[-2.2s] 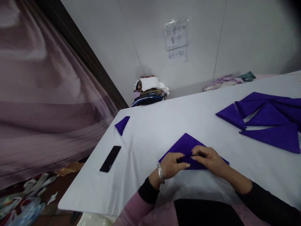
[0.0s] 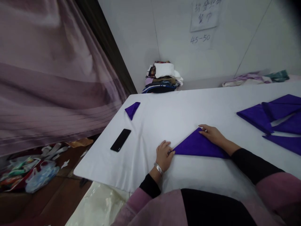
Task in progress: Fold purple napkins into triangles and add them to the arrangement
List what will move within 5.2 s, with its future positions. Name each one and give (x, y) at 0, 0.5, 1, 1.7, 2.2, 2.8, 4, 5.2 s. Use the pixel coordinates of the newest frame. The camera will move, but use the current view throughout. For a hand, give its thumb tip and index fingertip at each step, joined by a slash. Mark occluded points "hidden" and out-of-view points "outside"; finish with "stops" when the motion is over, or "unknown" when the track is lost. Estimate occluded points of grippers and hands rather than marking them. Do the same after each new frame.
left hand: (173, 152)/(174, 152) (172, 153)/(174, 152) (171, 154)/(173, 152) (168, 153)/(174, 151) (168, 153)/(173, 151) (168, 153)/(173, 150) (167, 153)/(171, 150) (210, 151)/(201, 137)

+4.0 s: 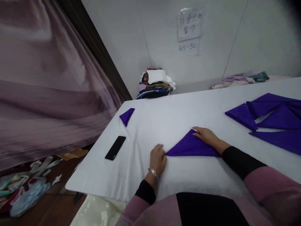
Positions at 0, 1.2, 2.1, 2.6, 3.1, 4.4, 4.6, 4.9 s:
left hand: (162, 157)/(166, 154) (202, 152)/(194, 138) (197, 147)/(198, 137) (199, 147)/(194, 136) (200, 144)/(194, 135) (201, 146)/(194, 135) (201, 146)/(194, 135) (199, 145)/(194, 134)
right hand: (194, 133)/(191, 129) (194, 133)/(191, 127) (183, 145)/(181, 136) (201, 157)/(199, 139) (233, 158)/(230, 153) (231, 153)/(233, 156) (235, 152)/(235, 155) (216, 163)/(213, 149)

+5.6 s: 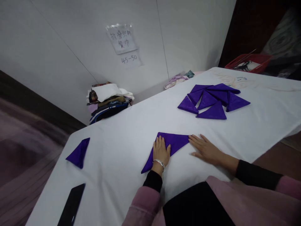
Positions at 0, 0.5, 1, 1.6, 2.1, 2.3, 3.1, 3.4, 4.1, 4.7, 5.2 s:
right hand: (192, 155)/(187, 140) (196, 140)/(192, 134) (188, 140)/(189, 138) (190, 140)/(190, 138) (192, 141)/(192, 140) (192, 140)/(194, 140) (172, 164)/(166, 147) (188, 150)/(183, 136) (159, 149)/(156, 137) (161, 152)/(157, 140) (161, 152)/(157, 140)

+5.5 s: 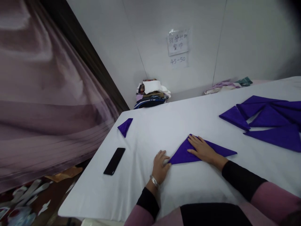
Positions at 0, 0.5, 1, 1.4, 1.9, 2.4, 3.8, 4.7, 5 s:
purple cloth napkin: (197, 151) (196, 151) (196, 151) (196, 150) (196, 150) (196, 147) (193, 146) stops
left hand: (169, 164)/(170, 160) (167, 165)/(170, 164) (175, 160)/(177, 154) (197, 163)/(187, 147) (198, 157)/(189, 144) (203, 146)/(195, 139) (204, 146)/(197, 137) (201, 145)/(195, 137) (199, 145)/(194, 137)

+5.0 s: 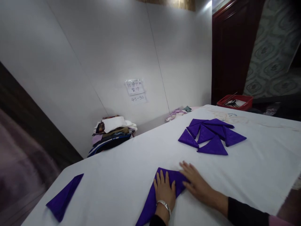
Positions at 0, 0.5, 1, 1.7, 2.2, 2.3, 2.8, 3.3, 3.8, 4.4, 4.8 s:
purple cloth napkin: (165, 186) (165, 187) (167, 186) (171, 188) (171, 189) (171, 189) (170, 191) (172, 192) (174, 199) (180, 196) (180, 195)
left hand: (172, 182)/(166, 172) (173, 181)/(167, 172) (175, 183)/(168, 172) (148, 207)/(143, 196) outside/(148, 214) outside/(154, 216) outside/(156, 213) outside/(154, 213) (167, 205)/(171, 201) (171, 196)/(169, 188) (170, 195)/(170, 193)
right hand: (185, 183)/(177, 172) (189, 194)/(180, 174) (179, 202)/(171, 179) (168, 198)/(164, 181) (170, 201)/(164, 182) (173, 201)/(164, 184) (177, 204)/(165, 186) outside/(159, 221) outside (179, 180)/(179, 176) (180, 176)/(182, 173)

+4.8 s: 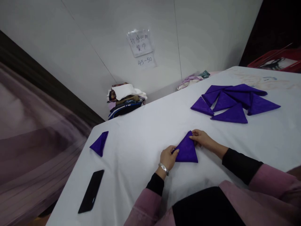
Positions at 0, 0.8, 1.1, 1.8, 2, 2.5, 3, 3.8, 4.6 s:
left hand: (178, 150)/(178, 148) (176, 151)/(174, 144) (176, 151)/(174, 144) (174, 152)/(173, 144) (174, 152)/(173, 144) (174, 152)/(173, 144) (174, 152)/(173, 144) (167, 164)/(165, 159) (175, 160)/(171, 155)
right hand: (189, 137)/(190, 136) (189, 134)/(187, 127) (188, 134)/(186, 126) (188, 133)/(184, 125) (189, 133)/(184, 127) (189, 131)/(184, 131) (181, 147)/(177, 136) (184, 143)/(179, 134) (189, 139)/(190, 128)

